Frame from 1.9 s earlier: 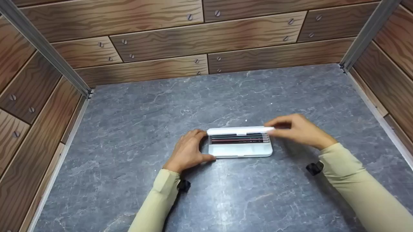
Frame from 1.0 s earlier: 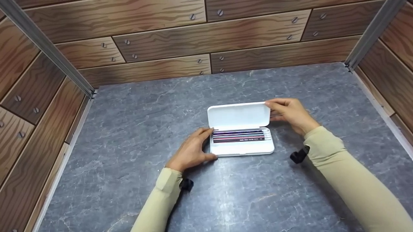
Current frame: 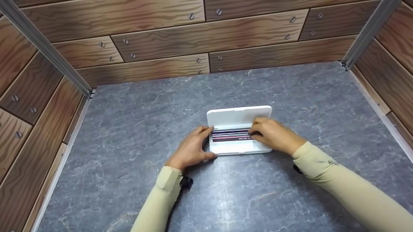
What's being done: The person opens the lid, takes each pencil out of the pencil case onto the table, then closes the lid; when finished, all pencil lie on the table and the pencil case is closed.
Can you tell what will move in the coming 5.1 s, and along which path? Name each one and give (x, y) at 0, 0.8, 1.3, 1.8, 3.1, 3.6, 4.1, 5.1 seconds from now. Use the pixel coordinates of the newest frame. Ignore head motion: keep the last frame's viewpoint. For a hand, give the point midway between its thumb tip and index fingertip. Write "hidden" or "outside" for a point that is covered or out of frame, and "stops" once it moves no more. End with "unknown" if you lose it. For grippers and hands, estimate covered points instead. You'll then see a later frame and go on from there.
red pencil: (237, 137) (238, 136) (264, 110) (279, 129) (277, 142) stops
right hand: (255, 139) (257, 139) (275, 128) (286, 139) (273, 128) (252, 137) (253, 138) (259, 138)

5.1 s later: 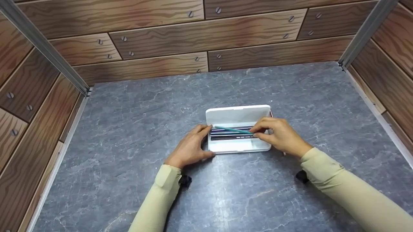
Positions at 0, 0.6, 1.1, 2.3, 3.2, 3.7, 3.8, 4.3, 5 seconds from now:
teal pencil: (240, 131) (265, 121) (281, 116) (282, 131) (273, 116) stops
right hand: (257, 137) (276, 128) (290, 127) (287, 137) (285, 129) (254, 129) (251, 132) (250, 135) (250, 138)

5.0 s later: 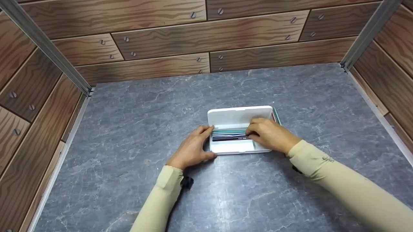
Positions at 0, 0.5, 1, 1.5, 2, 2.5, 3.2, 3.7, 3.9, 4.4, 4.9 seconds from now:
dark teal-striped pencil: hidden hidden (235, 134) (237, 133) (254, 120) (284, 114) (287, 130) (286, 129) (277, 115) stops
right hand: (252, 139) (250, 138) (252, 138) (252, 137) (266, 129) (290, 123) (292, 136) (292, 136) (292, 131) (262, 135) (254, 142)

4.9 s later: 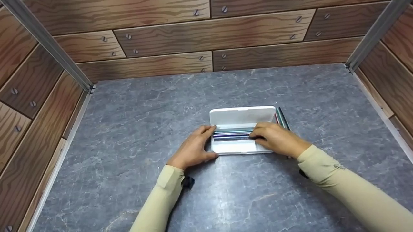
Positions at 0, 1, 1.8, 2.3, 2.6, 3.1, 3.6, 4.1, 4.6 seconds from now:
black pencil: (239, 139) (241, 140) (251, 127) (284, 114) (298, 121) (297, 131) (295, 131) (286, 118) (286, 118)
right hand: (257, 142) (258, 143) (265, 134) (293, 127) (304, 132) (302, 140) (300, 140) (282, 129) (259, 138)

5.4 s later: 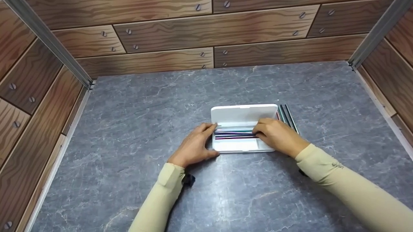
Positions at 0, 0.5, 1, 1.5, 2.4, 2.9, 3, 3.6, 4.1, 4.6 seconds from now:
dark blue pencil: (241, 133) (242, 132) (262, 121) (295, 114) (301, 128) (298, 128) (293, 118) stops
right hand: (259, 137) (261, 138) (275, 131) (301, 129) (306, 139) (305, 139) (305, 136) (262, 137) stops

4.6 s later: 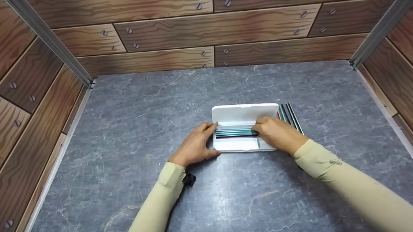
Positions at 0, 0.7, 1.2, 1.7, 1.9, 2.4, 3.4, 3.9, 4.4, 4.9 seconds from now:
light teal pencil: (241, 131) (240, 133) (241, 132) (255, 126) (264, 123) (297, 117) (304, 127) (299, 117) stops
right hand: (262, 135) (262, 136) (261, 136) (273, 135) (280, 135) (305, 130) (311, 138) (300, 130) (262, 134) (262, 136)

